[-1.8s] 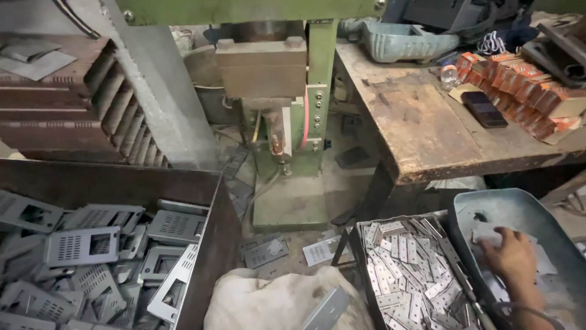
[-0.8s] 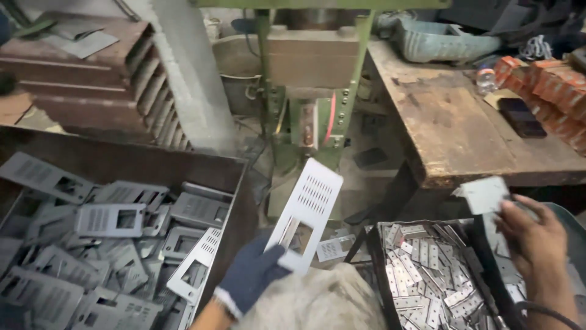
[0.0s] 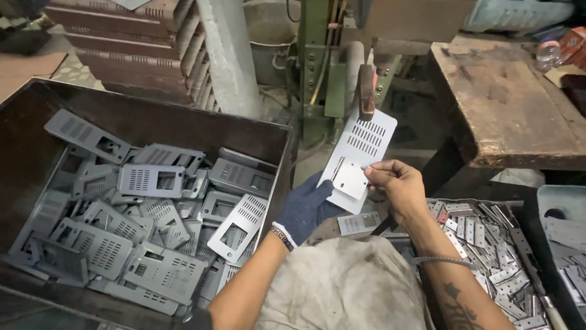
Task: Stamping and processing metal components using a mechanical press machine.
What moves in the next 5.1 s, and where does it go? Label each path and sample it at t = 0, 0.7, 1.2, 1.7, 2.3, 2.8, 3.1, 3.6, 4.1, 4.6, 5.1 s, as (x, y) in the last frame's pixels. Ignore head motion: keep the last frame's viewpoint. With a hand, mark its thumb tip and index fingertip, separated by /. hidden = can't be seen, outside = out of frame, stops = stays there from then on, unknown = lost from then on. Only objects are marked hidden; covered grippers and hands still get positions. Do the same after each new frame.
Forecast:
gray vented metal panel: (359, 159) (360, 166) (360, 165) (359, 165) (361, 166) (407, 121) (381, 95) stops
small square metal door plate: (352, 179) (350, 182) (350, 182) (348, 182) (352, 183) (395, 140) (378, 106) (379, 99) stops
left hand: (329, 183)/(338, 172) (329, 188)/(338, 177) (329, 190)/(336, 180) (328, 189)/(335, 181) (333, 190)/(338, 182) (374, 145)/(379, 141) (358, 109)/(367, 105) (362, 104)/(369, 101) (360, 104)/(367, 100) (361, 103)/(368, 101) (360, 115)/(360, 99)
right hand: (368, 172)/(371, 169) (371, 174)/(378, 166) (372, 174)/(374, 169) (371, 175)/(374, 168) (373, 176)/(376, 170) (423, 131)/(426, 125) (400, 90)/(402, 90) (401, 84)/(401, 85) stops

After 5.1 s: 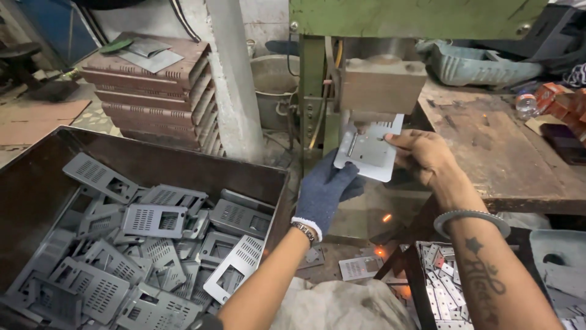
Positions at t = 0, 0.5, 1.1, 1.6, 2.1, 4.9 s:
gray vented metal panel: (234, 269) (234, 269) (234, 269) (234, 269) (234, 269) (212, 184)
left hand: (351, 167)/(352, 152) (354, 160)/(354, 147) (352, 160)/(352, 146) (356, 156)/(352, 138) (354, 156)/(349, 141) (203, 187)/(205, 183)
right hand: (391, 136)/(391, 136) (395, 130)/(396, 130) (390, 130)/(393, 130) (396, 127)/(398, 130) (398, 131)/(401, 130) unknown

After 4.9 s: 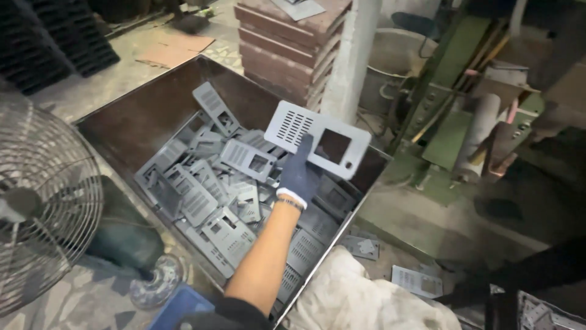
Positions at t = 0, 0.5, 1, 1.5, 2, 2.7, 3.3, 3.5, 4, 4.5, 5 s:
gray vented metal panel: (317, 139) (410, 180) (426, 189) (438, 203) (439, 201) (438, 201) (425, 192) (428, 196) (432, 201) (435, 200) (465, 172)
small metal hinge: hidden hidden hidden (468, 236) (442, 232) (441, 234) (438, 217) (437, 222) (441, 228) (444, 227) (473, 200)
left hand: (307, 140)/(308, 137) (391, 189)/(401, 184) (414, 211)/(421, 196) (422, 230)/(428, 214) (422, 227)/(425, 217) (420, 226)/(425, 214) (411, 213)/(414, 197) (411, 215)/(416, 201) (413, 219)/(419, 207) (415, 220)/(422, 210) (439, 195)/(442, 178)

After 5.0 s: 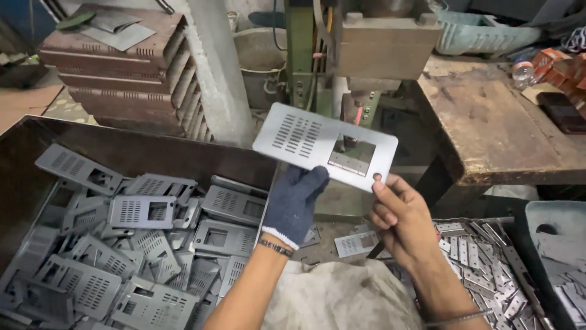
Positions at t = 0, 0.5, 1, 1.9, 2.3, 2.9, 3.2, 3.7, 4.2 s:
gray vented metal panel: (325, 147) (341, 103) (342, 106) (351, 95) (353, 107) (353, 112) (352, 110) (342, 103) (342, 106)
small metal hinge: (348, 164) (362, 112) (365, 118) (363, 119) (362, 120) (366, 126) (369, 119) (349, 112) hidden
left hand: (321, 171)/(320, 155) (338, 114)/(337, 108) (336, 117)/(335, 108) (327, 91)/(331, 98) (327, 102)/(331, 105) (327, 102)/(333, 103) (328, 101)/(334, 106) (314, 99)/(318, 106) (314, 96)/(319, 99)
right hand: (379, 183)/(376, 181) (393, 122)/(397, 125) (392, 123)/(392, 127) (398, 116)/(397, 119) (395, 131)/(395, 135) (395, 133)/(395, 135) (395, 132)/(397, 136) (376, 126)/(379, 131) (377, 126)/(376, 134)

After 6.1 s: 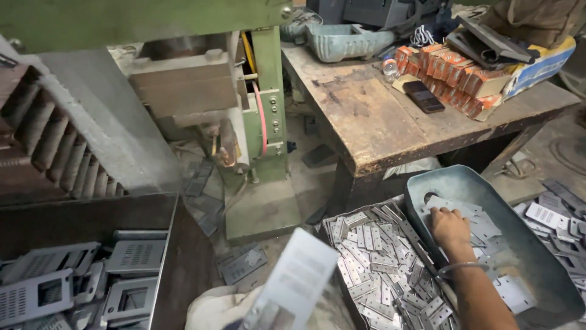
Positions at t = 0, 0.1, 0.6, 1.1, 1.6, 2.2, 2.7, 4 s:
gray vented metal panel: hidden (274, 278) (252, 237) (243, 229) (245, 227) (249, 226) (247, 225) (236, 153)
small metal hinge: hidden hidden (238, 258) (219, 251) (221, 250) (225, 246) (223, 245) (209, 161)
small square metal door plate: (438, 205) (433, 204) (286, 236) (246, 247) (246, 248) (246, 249) (243, 248) (233, 165)
right hand: (431, 220)/(433, 212) (435, 213)/(434, 211) (297, 244)/(301, 217) (249, 254)/(258, 231) (253, 256)/(259, 234) (263, 235)/(270, 223) (264, 231)/(269, 221) (257, 146)/(262, 143)

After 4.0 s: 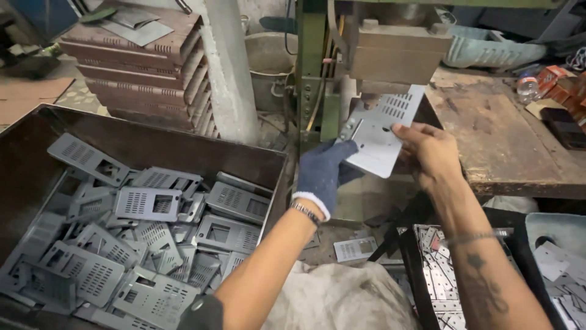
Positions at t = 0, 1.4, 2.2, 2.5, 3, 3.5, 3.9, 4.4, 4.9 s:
gray vented metal panel: (381, 128) (374, 126) (374, 127) (372, 124) (372, 125) (376, 133) (387, 139) (384, 144) (382, 144)
small metal hinge: (353, 129) (349, 121) (348, 123) (345, 122) (346, 122) (347, 129) (354, 142) (347, 147) (344, 144)
small square metal door plate: (374, 138) (370, 134) (368, 135) (366, 133) (366, 135) (365, 146) (371, 158) (356, 147) (334, 130)
left hand: (350, 144)/(356, 141) (344, 137)/(345, 133) (341, 138)/(341, 132) (340, 138)/(339, 133) (338, 137)/(338, 133) (336, 144)/(340, 133) (339, 149)/(348, 142) (346, 165)/(339, 144) (321, 141)/(334, 145)
right hand: (398, 128)/(399, 127) outside/(540, 134) (492, 150)/(456, 209) (488, 195)/(426, 242) (488, 211)/(421, 258) (440, 128)/(423, 140) (428, 123)/(412, 118) (425, 127)/(413, 129) (427, 126)/(409, 127)

